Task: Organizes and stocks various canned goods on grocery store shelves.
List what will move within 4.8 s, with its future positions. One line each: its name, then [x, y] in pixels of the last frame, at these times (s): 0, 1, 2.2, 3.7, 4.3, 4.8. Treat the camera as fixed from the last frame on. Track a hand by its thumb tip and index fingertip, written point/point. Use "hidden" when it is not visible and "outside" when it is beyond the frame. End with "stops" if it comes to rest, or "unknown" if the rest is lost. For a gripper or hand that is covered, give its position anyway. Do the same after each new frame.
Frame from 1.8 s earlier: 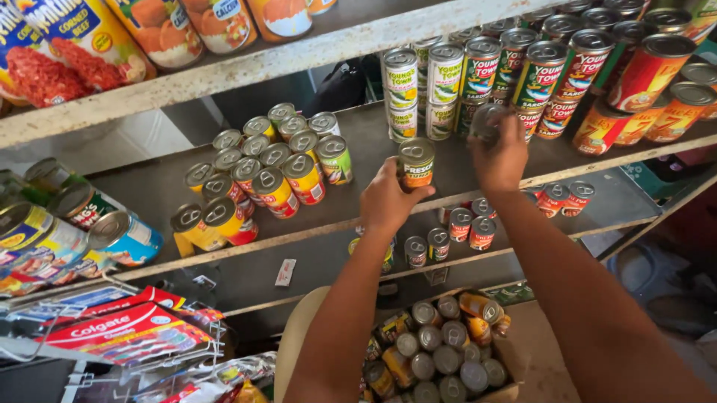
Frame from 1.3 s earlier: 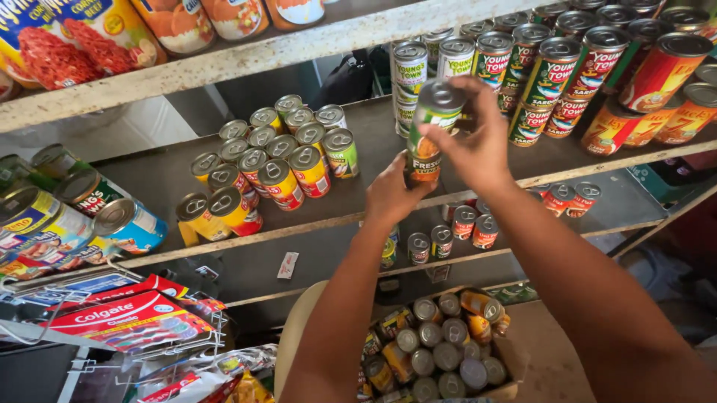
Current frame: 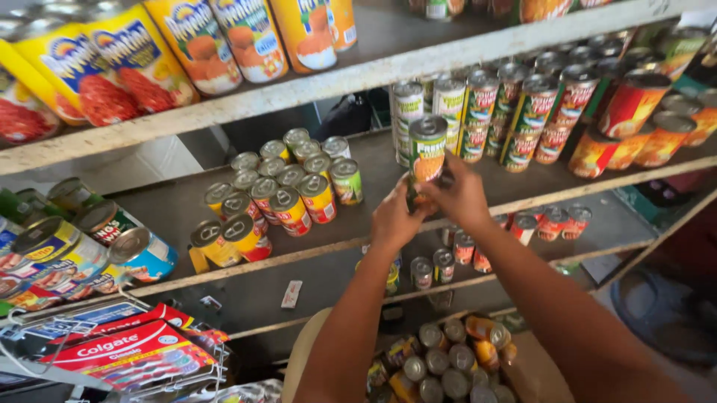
green Fresca tuna can: [423, 193] [516, 12] outside outside stops
green Fresca tuna can: [428, 148] outside outside hidden outside outside
yellow Argentina sausage can: [305, 34] [305, 34] [305, 34] [305, 34] outside outside
left hand: [434, 204]/[410, 171] [535, 44]/outside outside [366, 30]/outside [328, 17]/outside [291, 20]/outside
right hand: [418, 186]/[437, 149] outside outside [419, 61]/[414, 14] [348, 45]/outside [315, 39]/outside

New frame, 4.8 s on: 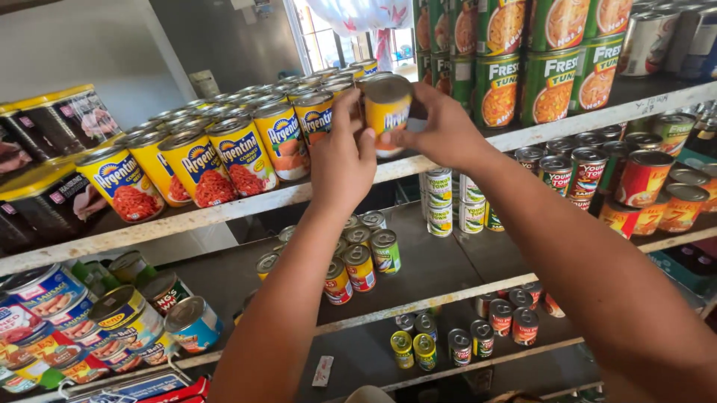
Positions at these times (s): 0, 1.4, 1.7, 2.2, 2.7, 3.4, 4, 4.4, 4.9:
yellow Argentina sausage can: [388, 112] [454, 83] [461, 73] [417, 25] [410, 31] [414, 28] [423, 28] stops
yellow Argentina sausage can: hidden [396, 124] [398, 117] [412, 115] [412, 116] [416, 111] [420, 109] [426, 104] [425, 105]
left hand: [370, 131]/[353, 91] [404, 72]/[392, 68] [389, 114]/[383, 79] [414, 113]/[379, 78] [414, 124]/[389, 101] [422, 118]/[390, 97] [390, 100]/[384, 101] [402, 79]/[383, 77] [380, 105]/[373, 81]
right hand: [384, 141]/[391, 92] [430, 113]/[458, 80] [433, 103]/[460, 67] [397, 57]/[424, 11] [391, 77]/[420, 24] [394, 74]/[423, 50] [404, 77]/[423, 56] [408, 75]/[430, 49] [409, 74]/[435, 48]

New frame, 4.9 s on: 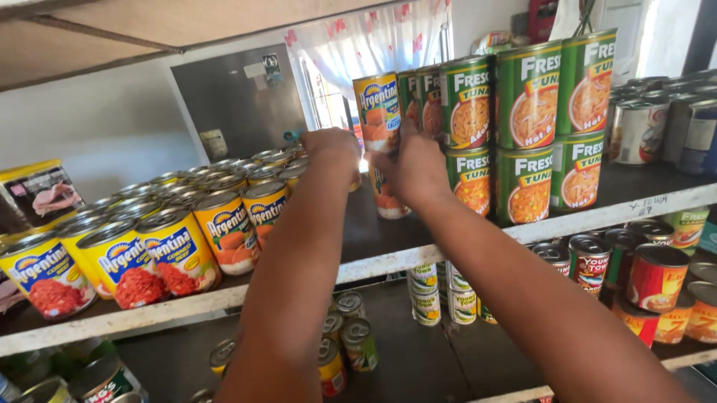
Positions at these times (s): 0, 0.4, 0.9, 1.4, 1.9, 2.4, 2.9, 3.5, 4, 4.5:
yellow Argentina sausage can: [378, 112] [379, 113] [375, 113] [371, 114] [356, 111] [352, 103] [357, 101] [358, 99] [355, 108] [355, 108]
yellow Argentina sausage can: [389, 187] [388, 187] [384, 189] [382, 190] [372, 185] [372, 174] hidden hidden [362, 155] [362, 155]
yellow Argentina meat loaf can: [352, 174] [357, 170] [350, 188] [342, 213] [346, 213] [346, 205] stops
left hand: [349, 180]/[344, 156] [354, 134]/[352, 128] [336, 162]/[350, 145] [335, 175]/[337, 165] [347, 201]/[335, 160] [353, 201]/[334, 155] [355, 203]/[334, 172] [355, 204]/[342, 168] [355, 206]/[342, 171] [338, 197]/[336, 162]
right hand: [370, 157]/[398, 131] [370, 158]/[398, 125] [369, 160]/[399, 125] [366, 159]/[393, 138] [353, 153]/[375, 141] [348, 145]/[373, 126] [355, 141]/[376, 118] [354, 138]/[379, 110] [373, 150]/[391, 120] [366, 192]/[366, 155]

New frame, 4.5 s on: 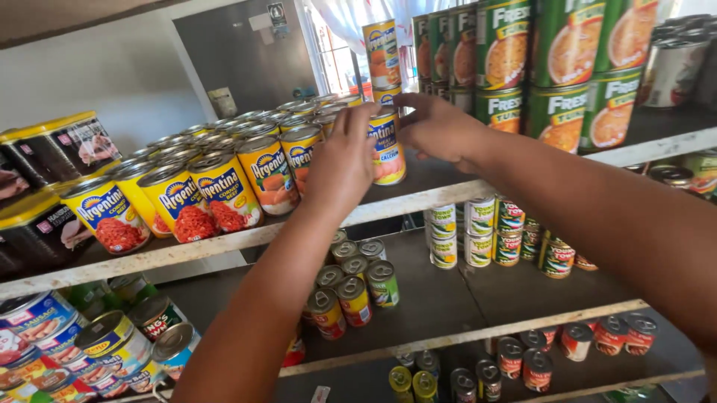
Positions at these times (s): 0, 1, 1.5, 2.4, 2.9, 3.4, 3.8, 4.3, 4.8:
yellow Argentina meat loaf can: [385, 147] [419, 137] [436, 106] [457, 72] [392, 68] [378, 68] [380, 69] [386, 70] [395, 64]
yellow Argentina meat loaf can: hidden [357, 151] [374, 165] [389, 155] [391, 157] [393, 155] [393, 155] [396, 156] [403, 144]
left hand: [373, 141]/[373, 107] [345, 112]/[343, 115] [392, 128]/[377, 103] [409, 165]/[383, 146] [402, 184]/[392, 157] [403, 181]/[388, 154] [403, 182]/[392, 155] [404, 180]/[387, 153] [412, 167]/[397, 144]
right hand: [395, 138]/[393, 104] [408, 157]/[433, 118] [417, 127]/[458, 74] [430, 105]/[486, 45] [384, 94]/[394, 54] [378, 120]/[389, 59] [384, 124]/[384, 79] [390, 121]/[386, 95] [398, 113]/[400, 89]

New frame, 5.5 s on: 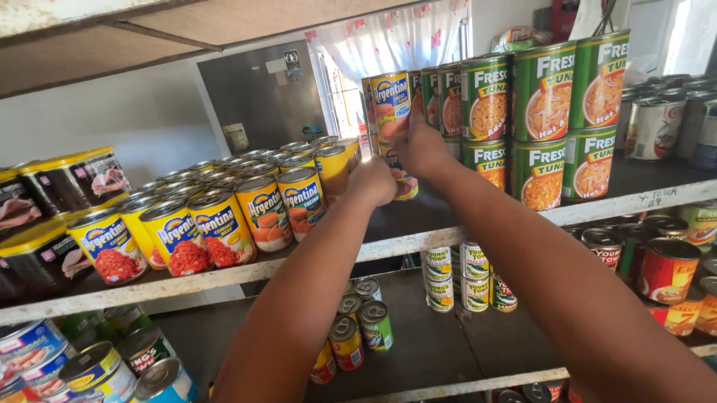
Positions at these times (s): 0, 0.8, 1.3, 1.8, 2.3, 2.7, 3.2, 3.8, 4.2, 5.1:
yellow Argentina sausage can: [332, 171] [332, 171] [332, 171] [332, 171] [347, 177] [360, 182] [378, 189] [405, 179] [405, 182] [406, 186]
yellow Argentina sausage can: [350, 153] [350, 153] [350, 153] [350, 153] hidden hidden hidden hidden hidden [372, 197]
left hand: [413, 186]/[389, 178] [414, 180]/[386, 171] [413, 177]/[383, 169] [399, 183]/[381, 173] [350, 152]/[346, 152] [350, 144]/[346, 140] [375, 150]/[376, 147] [366, 156]/[367, 144] [355, 155]/[350, 144] [357, 172]/[357, 165]
right hand: [392, 141]/[410, 120] [394, 134]/[410, 108] [393, 134]/[407, 111] [403, 144]/[422, 104] [379, 143]/[377, 124] [381, 154]/[373, 140] [377, 178]/[370, 126] [386, 184]/[421, 143] [380, 188]/[414, 140] [400, 221]/[425, 150]

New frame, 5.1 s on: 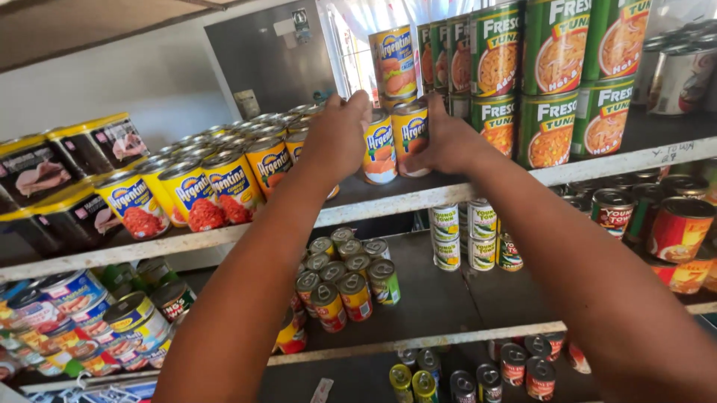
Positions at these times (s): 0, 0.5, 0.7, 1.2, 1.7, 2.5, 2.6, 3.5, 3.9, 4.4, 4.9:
yellow Argentina sausage can: [412, 138] [421, 87] [407, 57] [401, 62] [409, 59] [407, 56] [407, 57] [396, 61] stops
yellow Argentina sausage can: [379, 148] [381, 145] [398, 147] [409, 142] [415, 133] [415, 127] [415, 128] [408, 121] [404, 117] stops
yellow Argentina sausage can: [300, 154] [300, 154] [300, 154] [300, 154] [300, 154] [300, 154] [300, 154] [318, 171] [321, 162] [375, 154] [373, 157]
yellow Argentina sausage can: [270, 166] [270, 166] [270, 166] [270, 166] [270, 166] [270, 166] [270, 166] hidden hidden [275, 176] [293, 171]
left hand: [364, 123]/[364, 115] [390, 144]/[352, 102] [404, 152]/[382, 121] [414, 145]/[395, 121] [418, 137]/[389, 107] [421, 130]/[387, 105] [420, 129]/[388, 102] [335, 125]/[312, 120] [316, 133]/[310, 126] [304, 137]/[288, 118] [282, 145]/[273, 132]
right hand: [405, 172]/[432, 101] [397, 126]/[454, 36] [389, 100]/outside [390, 102]/[424, 36] [395, 99]/[427, 61] [397, 94]/[423, 60] [398, 94]/[421, 61] [372, 117]/[378, 110] [340, 178]/[346, 126] [361, 171]/[365, 132] [363, 137]/[369, 119]

